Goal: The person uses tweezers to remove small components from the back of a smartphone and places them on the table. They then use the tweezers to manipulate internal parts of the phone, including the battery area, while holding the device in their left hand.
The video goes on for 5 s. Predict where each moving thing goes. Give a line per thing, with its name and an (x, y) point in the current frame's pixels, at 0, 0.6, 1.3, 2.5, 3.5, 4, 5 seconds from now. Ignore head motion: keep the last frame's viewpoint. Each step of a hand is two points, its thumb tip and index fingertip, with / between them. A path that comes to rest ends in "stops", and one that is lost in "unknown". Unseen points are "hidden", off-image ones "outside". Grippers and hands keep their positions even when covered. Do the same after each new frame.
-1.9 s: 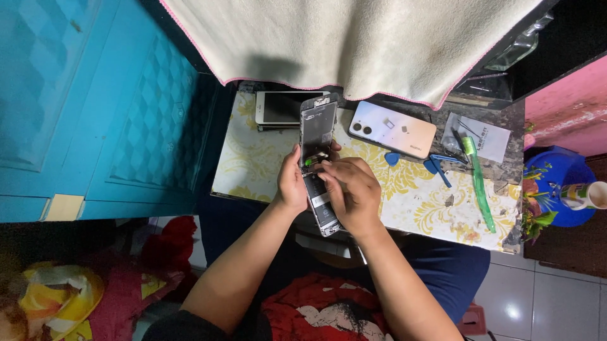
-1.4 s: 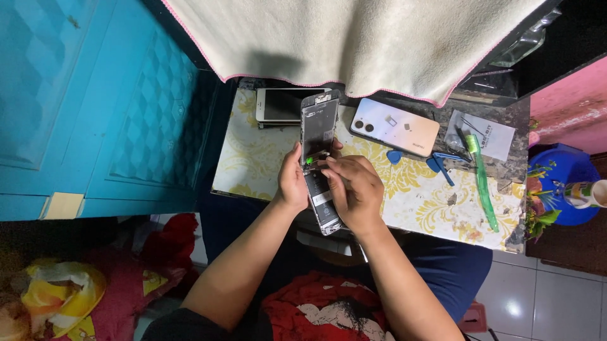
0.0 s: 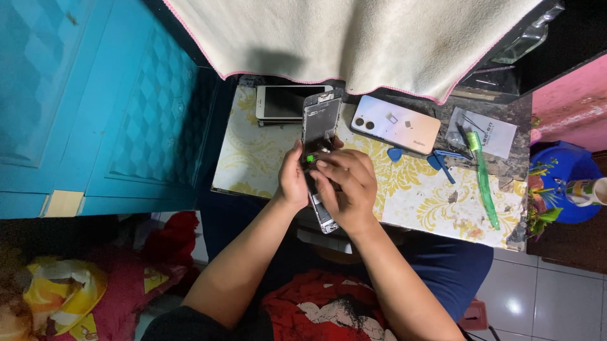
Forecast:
left hand: (293, 142)/(328, 137) (292, 141)/(330, 137) (296, 144)/(324, 138) (296, 143)/(332, 141) (294, 142)/(329, 138) (287, 143)/(308, 133) (295, 144)/(326, 134)
right hand: (314, 169)/(317, 161) (313, 168)/(317, 162) (319, 182)/(324, 169) (317, 181)/(324, 173) (323, 178)/(322, 167) (328, 164)/(340, 163) (313, 167)/(322, 163)

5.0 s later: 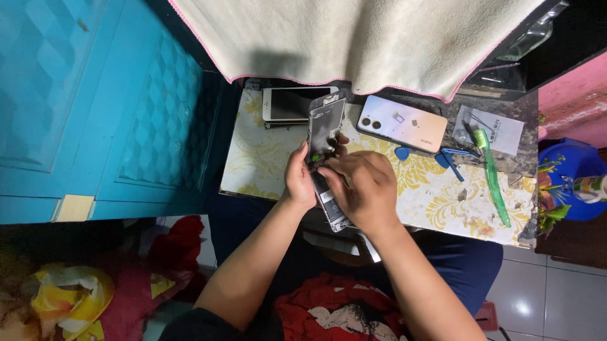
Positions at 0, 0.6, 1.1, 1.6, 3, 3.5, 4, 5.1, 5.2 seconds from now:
left hand: (303, 145)/(334, 135) (300, 142)/(324, 132) (301, 142)/(323, 132) (301, 141)/(332, 133) (300, 141)/(331, 133) (301, 143)/(333, 134) (303, 144)/(338, 138) (297, 137)/(322, 128) (298, 136)/(322, 127)
right hand: (323, 167)/(333, 163) (322, 162)/(328, 157) (323, 165)/(330, 155) (320, 165)/(326, 155) (323, 165)/(328, 155) (327, 170)/(329, 159) (324, 175)/(330, 167) (332, 162)/(339, 152) (334, 160)/(341, 150)

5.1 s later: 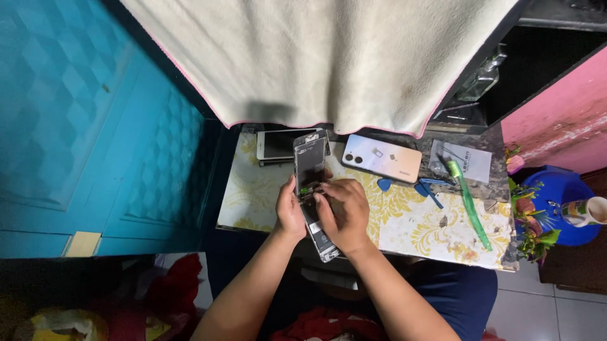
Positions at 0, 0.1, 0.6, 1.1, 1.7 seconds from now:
right hand: (316, 196)/(322, 186) (318, 194)/(324, 185) (317, 195)/(322, 188) (313, 197)/(318, 188) (360, 201)/(360, 203)

